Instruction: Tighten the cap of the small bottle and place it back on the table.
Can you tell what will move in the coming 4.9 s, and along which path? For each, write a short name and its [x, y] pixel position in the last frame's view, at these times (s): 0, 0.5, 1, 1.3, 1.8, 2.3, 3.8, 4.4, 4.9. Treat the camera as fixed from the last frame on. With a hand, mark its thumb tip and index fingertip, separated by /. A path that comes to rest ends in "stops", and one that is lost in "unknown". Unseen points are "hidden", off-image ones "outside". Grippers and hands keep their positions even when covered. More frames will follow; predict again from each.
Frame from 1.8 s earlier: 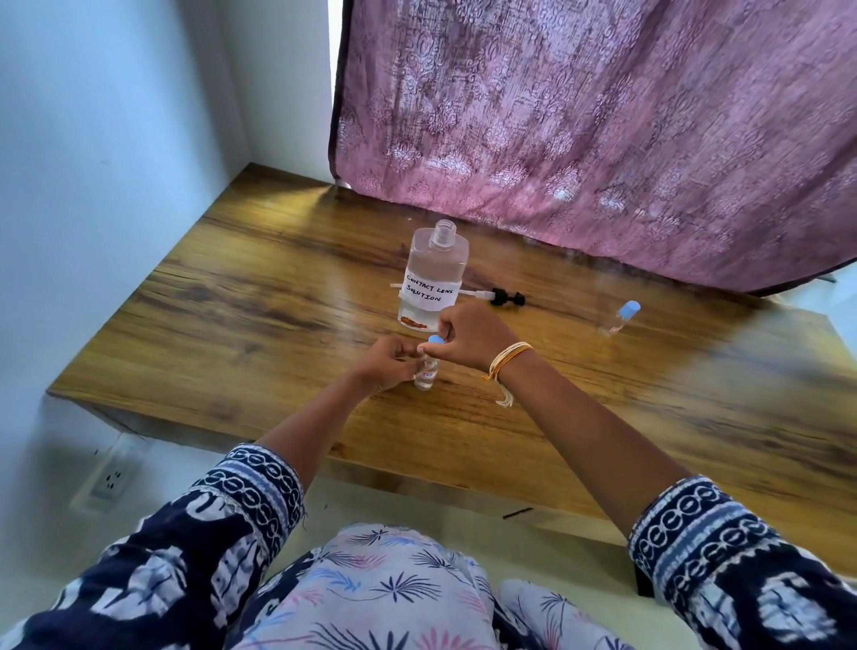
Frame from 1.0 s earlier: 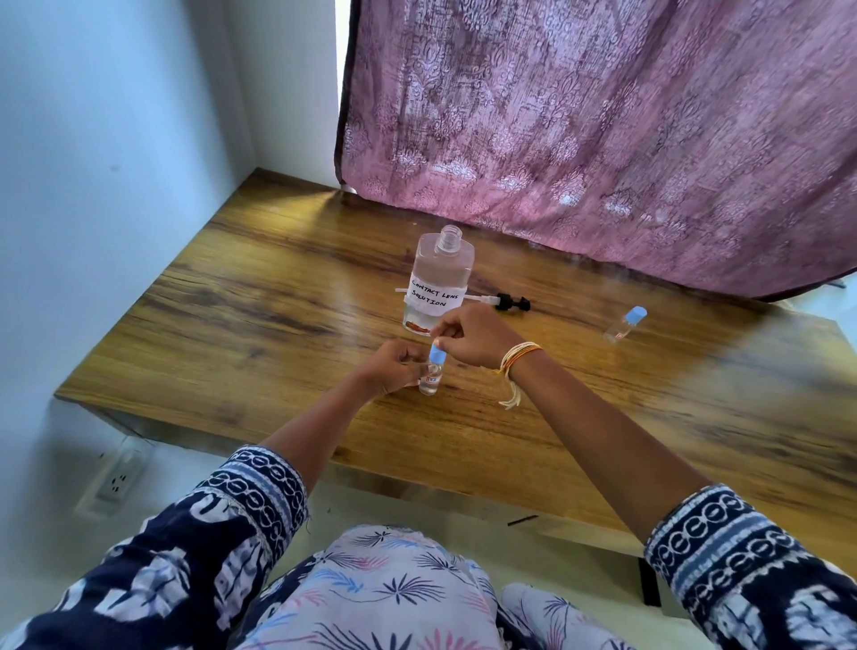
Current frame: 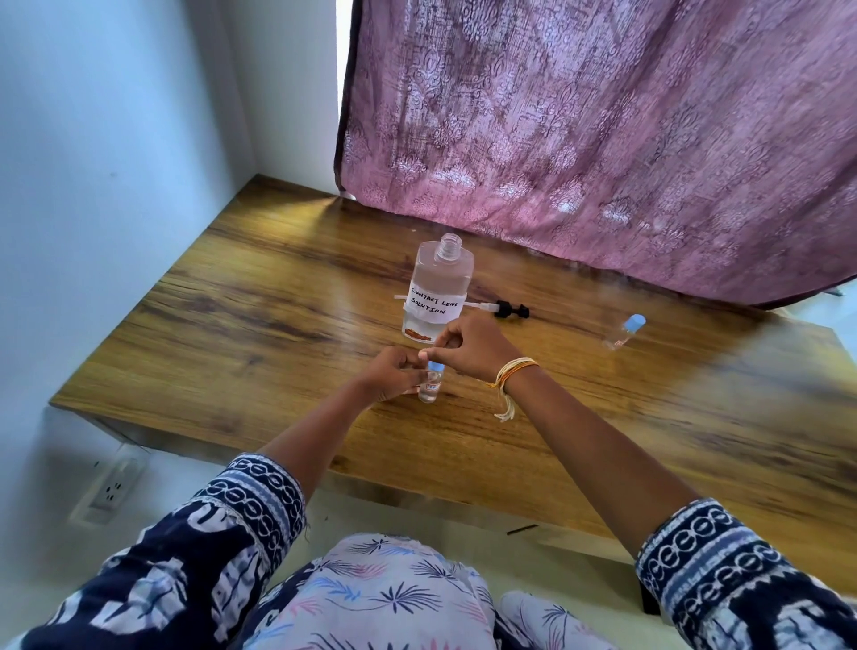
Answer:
small clear bottle with blue cap: [433, 381] [434, 380] [434, 376] [442, 365] [474, 354] stops
black pump with dip tube: [497, 308] [497, 308] [497, 308] [497, 308] [497, 308] [491, 306] [533, 261] [580, 236] [572, 182]
left hand: [431, 379]/[433, 377] [434, 377]/[436, 373] [434, 371]/[421, 377] [436, 366]/[433, 363] [438, 353]/[439, 351] [432, 318]/[403, 310] [458, 275]/[449, 245] [461, 277]/[454, 244] [464, 276]/[445, 245]
right hand: [424, 359]/[438, 350] [431, 366]/[430, 349] [444, 361]/[432, 347] [453, 360]/[440, 346] [478, 354]/[475, 332] [489, 308]/[494, 317] [541, 260]/[538, 261] [601, 229]/[602, 223] [581, 172]/[579, 163]

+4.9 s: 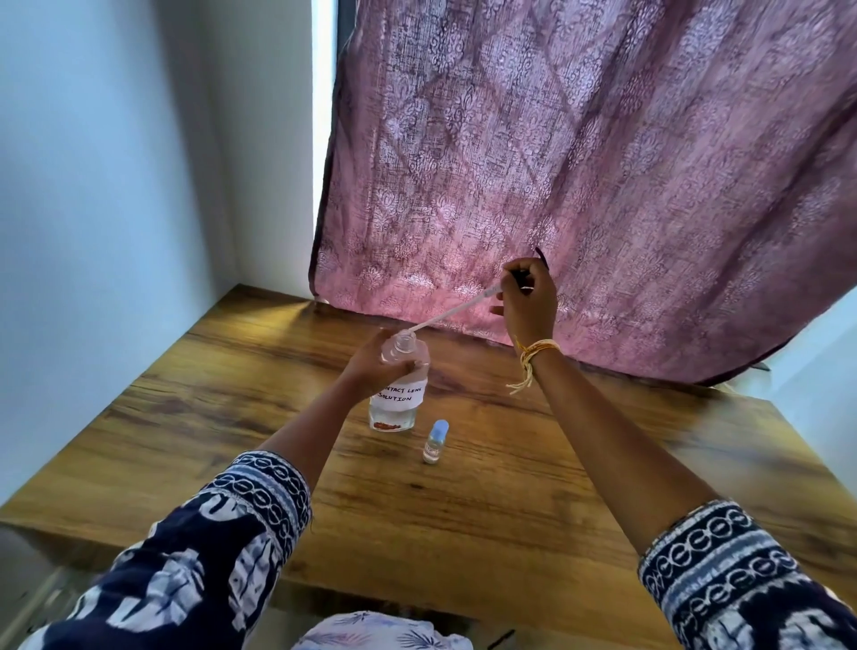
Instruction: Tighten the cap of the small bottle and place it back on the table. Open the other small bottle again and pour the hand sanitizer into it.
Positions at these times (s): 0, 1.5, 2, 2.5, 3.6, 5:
small clear bottle: [580, 415] [580, 415] [573, 417] [540, 394] [489, 400] [493, 384]
small blue screw cap: [586, 404] [586, 404] [588, 400] [563, 380] hidden [508, 360]
black pump with dip tube: [501, 287] [451, 405] stops
left hand: [421, 368]/[404, 340] [497, 366]/[490, 332] [559, 398]/[558, 381] [544, 405]/[535, 377] [485, 408]/[492, 403] [491, 402]/[489, 397]
right hand: [509, 278]/[506, 272] [544, 404]/[534, 395] [579, 403]/[584, 389] [550, 383]/[557, 384] [497, 369]/[504, 369] [498, 368]/[498, 353]

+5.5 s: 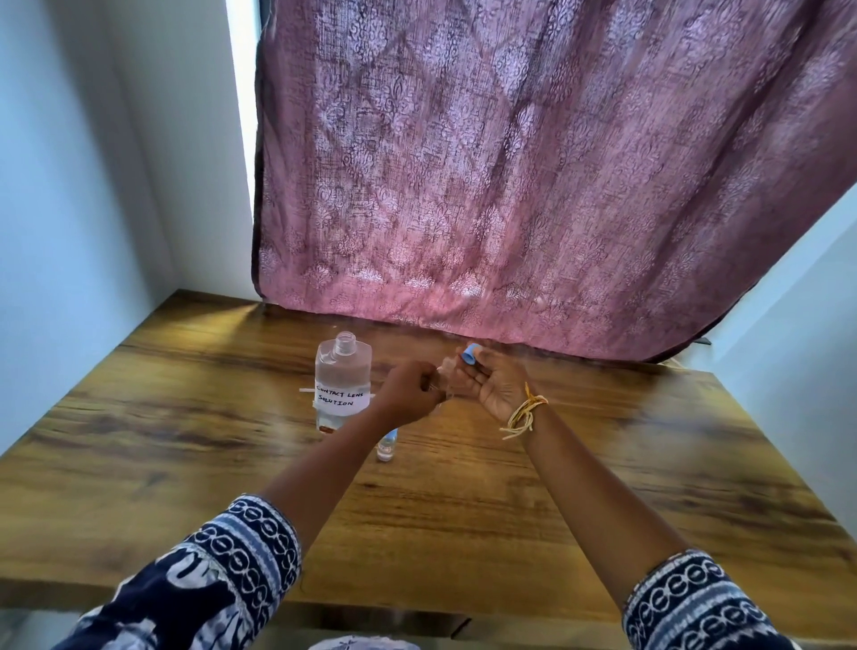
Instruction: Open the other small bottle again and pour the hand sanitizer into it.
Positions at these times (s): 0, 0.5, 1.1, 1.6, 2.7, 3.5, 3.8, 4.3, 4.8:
small clear bottle: [441, 379] [408, 382] [352, 398] [289, 385] [320, 363] stops
small blue screw cap: [470, 354] [455, 400] [438, 450] stops
large clear labelled bottle: [341, 383] [341, 383] [341, 383] [342, 386] [365, 317] [385, 309] [388, 307] stops
left hand: [445, 396]/[440, 393] [413, 397]/[409, 381] [357, 414]/[355, 392] [295, 382]/[301, 372] [335, 365]/[334, 345] [330, 364]/[330, 343] [332, 365]/[333, 343] stops
right hand: [472, 354]/[466, 350] [446, 443]/[448, 445] [406, 396]/[412, 383] [323, 400]/[330, 385] [361, 337]/[359, 291] [377, 319]/[365, 286] [380, 319]/[366, 284] stops

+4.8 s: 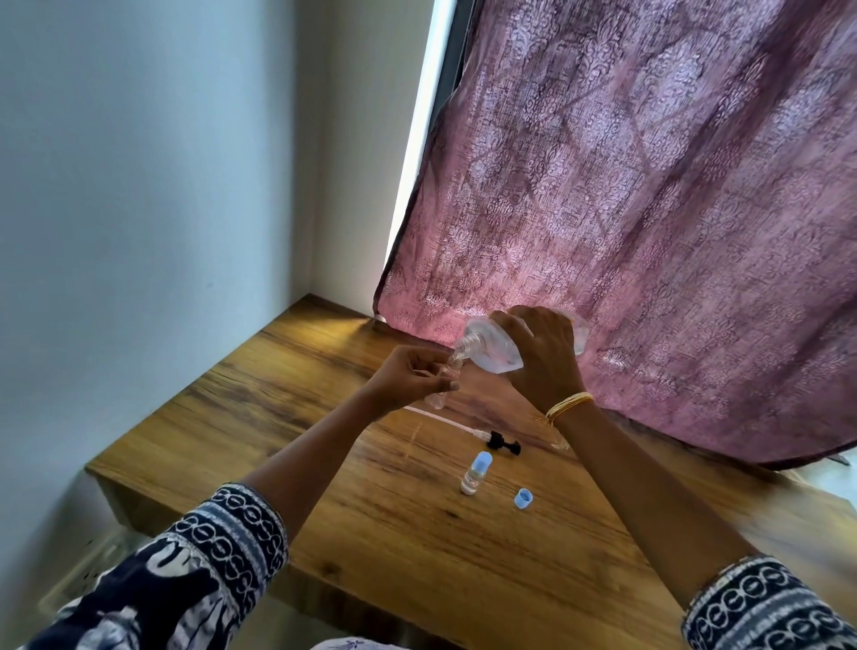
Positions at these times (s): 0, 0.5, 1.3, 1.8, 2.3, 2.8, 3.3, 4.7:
small clear bottle: [443, 382] [443, 380] [440, 377] [439, 374] [428, 376] [418, 386] [424, 405] [442, 440]
large clear labelled bottle: [514, 343] [515, 340] [515, 337] [511, 337] [484, 347] [452, 398] stops
left hand: [458, 388]/[461, 368] [456, 385]/[459, 368] [451, 384]/[453, 365] [450, 380]/[452, 361] [438, 384]/[440, 361] [426, 392]/[426, 374] [431, 415]/[436, 397] [451, 439]/[452, 422]
right hand: [505, 354]/[500, 319] [501, 353]/[501, 317] [498, 346]/[500, 315] [496, 349]/[498, 315] [463, 366]/[486, 327] [448, 396]/[452, 364] [466, 401]/[461, 382] [466, 400]/[470, 397]

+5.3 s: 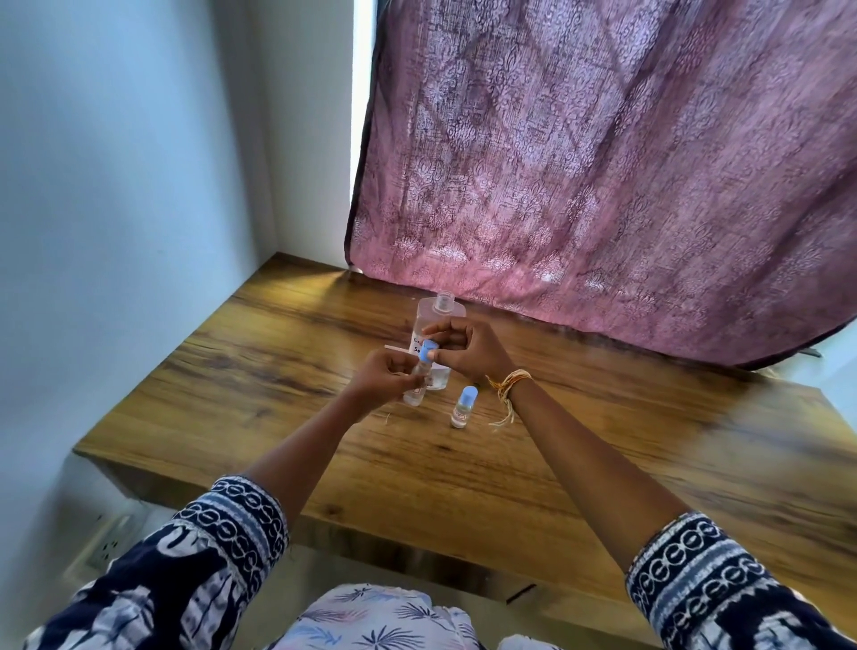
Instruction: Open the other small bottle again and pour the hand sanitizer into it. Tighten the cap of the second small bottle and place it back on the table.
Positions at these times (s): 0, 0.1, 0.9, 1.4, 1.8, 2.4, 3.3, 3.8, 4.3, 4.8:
small clear bottle: [418, 382] [418, 382] [421, 382] [424, 383] [421, 383] [425, 380] [471, 362] [505, 400] [502, 412] [503, 411]
small blue screw cap: [428, 350] [428, 352] [429, 354] [432, 354] [428, 354] [431, 351] [480, 340] [512, 383] [512, 394] [511, 397]
left hand: [427, 381]/[429, 373] [428, 381]/[430, 372] [434, 381]/[435, 373] [436, 382]/[437, 373] [434, 380]/[433, 371] [437, 375]/[437, 370] [465, 383]/[459, 364] [455, 406]/[458, 388] [442, 398]/[445, 396] [438, 368]/[410, 349]
right hand: [432, 358]/[426, 339] [433, 360]/[425, 339] [429, 365]/[431, 348] [427, 365]/[433, 342] [432, 364]/[435, 337] [433, 361]/[427, 336] [476, 352]/[475, 328] [509, 391]/[504, 374] [495, 403]/[492, 385] [490, 373]/[489, 362]

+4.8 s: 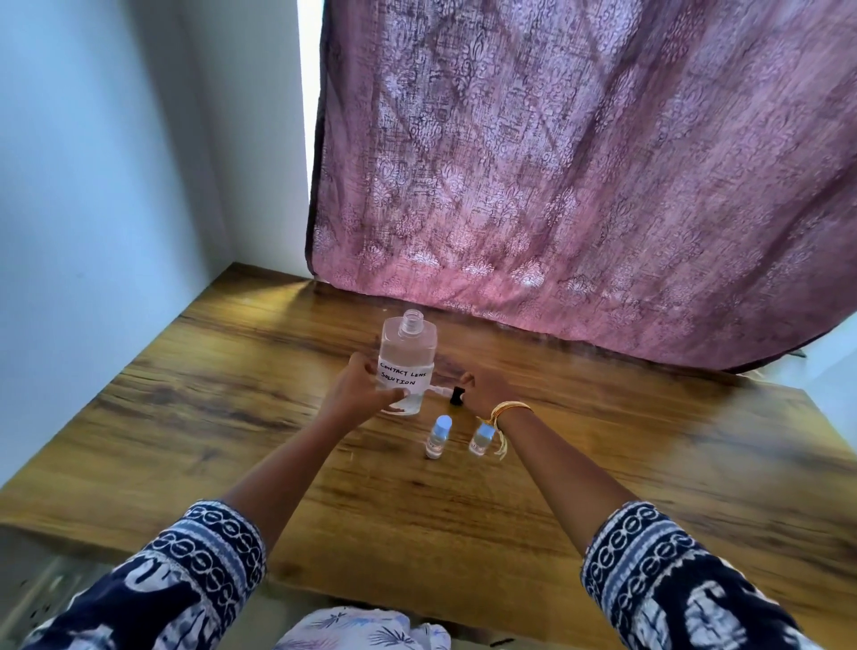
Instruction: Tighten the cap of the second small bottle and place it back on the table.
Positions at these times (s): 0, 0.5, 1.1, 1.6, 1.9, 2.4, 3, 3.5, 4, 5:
black pump with dip tube: [451, 394] [452, 387] [483, 320] [527, 279] [542, 291] [539, 289] [491, 262] [432, 289] [413, 311] [413, 310]
left hand: [407, 395]/[376, 373] [426, 356]/[399, 316] [429, 350]/[407, 317] [431, 351]/[403, 321] [432, 351]/[401, 322] [433, 351]/[398, 321] [432, 352]/[401, 319] [432, 352]/[403, 316] [432, 350]/[405, 315] [425, 355]/[405, 316]
right hand: [466, 395]/[465, 382] [456, 399]/[458, 389] [489, 323]/[500, 325] [543, 271]/[548, 286] [561, 275]/[569, 286] [555, 276]/[566, 282] [489, 238]/[511, 239] [421, 295]/[438, 292] [411, 313]/[426, 301] [416, 327]/[413, 309]

